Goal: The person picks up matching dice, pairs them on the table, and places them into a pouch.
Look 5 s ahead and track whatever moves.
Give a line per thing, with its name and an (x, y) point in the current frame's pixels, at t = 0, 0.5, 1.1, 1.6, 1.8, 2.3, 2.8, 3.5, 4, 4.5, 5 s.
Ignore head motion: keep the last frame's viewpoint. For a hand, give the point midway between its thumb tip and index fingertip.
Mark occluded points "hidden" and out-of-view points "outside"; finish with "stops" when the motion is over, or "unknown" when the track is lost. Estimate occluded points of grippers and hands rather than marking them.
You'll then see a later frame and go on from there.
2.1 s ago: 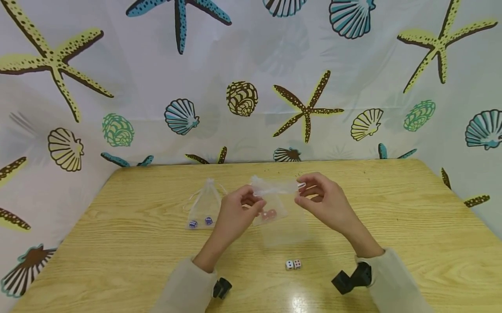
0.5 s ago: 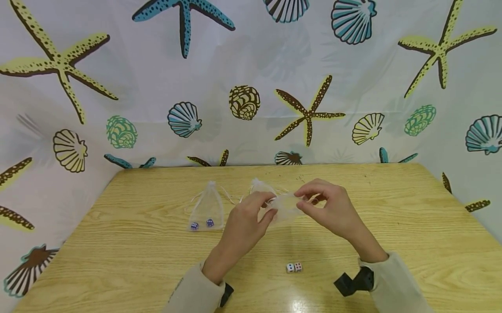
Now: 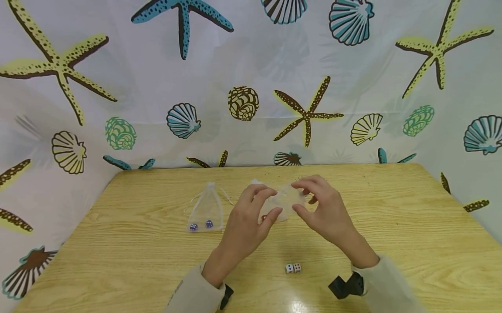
white die: (296, 268) (296, 268) (296, 268) (296, 268) (296, 268) (296, 268) (296, 268) (296, 268) (289, 275) (290, 272) (288, 267)
left hand: (264, 197) (261, 202) (255, 199) (257, 205) (257, 204) (260, 205) (257, 201) (257, 202) (254, 207) stops
right hand: (276, 192) (269, 196) (267, 196) (267, 200) (268, 201) (274, 204) (274, 212) (272, 243) (269, 257) stops

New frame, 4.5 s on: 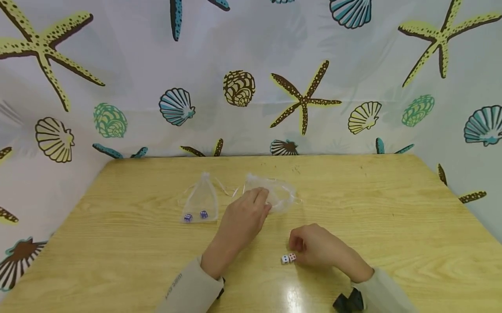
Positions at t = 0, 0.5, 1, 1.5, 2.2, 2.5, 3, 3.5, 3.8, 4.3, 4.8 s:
sheer white drawstring pouch: (281, 196) (281, 194) (282, 194) (282, 193) (281, 193) (283, 197) (285, 199) (286, 199) (287, 201) (288, 204) (293, 205)
white die: (293, 256) (291, 252) (297, 237) (302, 212) (285, 199) (290, 200) (288, 203) (283, 193) (286, 196) (288, 198) (292, 198)
left hand: (254, 195) (255, 193) (256, 192) (256, 192) (260, 196) (261, 196) (260, 196) (260, 195) (261, 197) (263, 199) (267, 201)
right hand: (277, 245) (276, 244) (281, 230) (285, 208) (271, 197) (275, 196) (277, 197) (277, 197) (277, 198) (282, 208) (280, 229)

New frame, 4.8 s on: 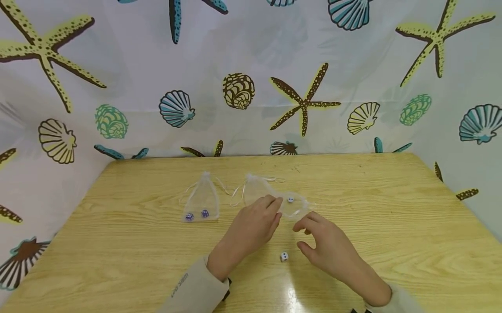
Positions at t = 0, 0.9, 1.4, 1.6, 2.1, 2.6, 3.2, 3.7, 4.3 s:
white die: (284, 256) (284, 256) (284, 261) (284, 262) (289, 248) (294, 208) (296, 207) (291, 211) (289, 203)
right hand: (279, 230) (270, 247) (270, 252) (269, 252) (274, 239) (277, 205) (280, 203) (284, 203) (285, 204)

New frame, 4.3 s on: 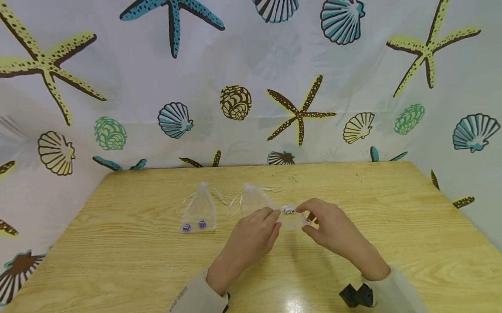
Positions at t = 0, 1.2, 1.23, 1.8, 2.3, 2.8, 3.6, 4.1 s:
white die: (291, 210) (292, 213) (293, 213) (293, 213) (294, 212) (295, 213) (295, 220) (296, 220)
left hand: (264, 212) (255, 206) (255, 206) (249, 204) (247, 203) (240, 197) (232, 195) (236, 194)
right hand: (282, 213) (294, 203) (294, 203) (294, 206) (299, 200) (304, 198) (319, 192) (322, 186)

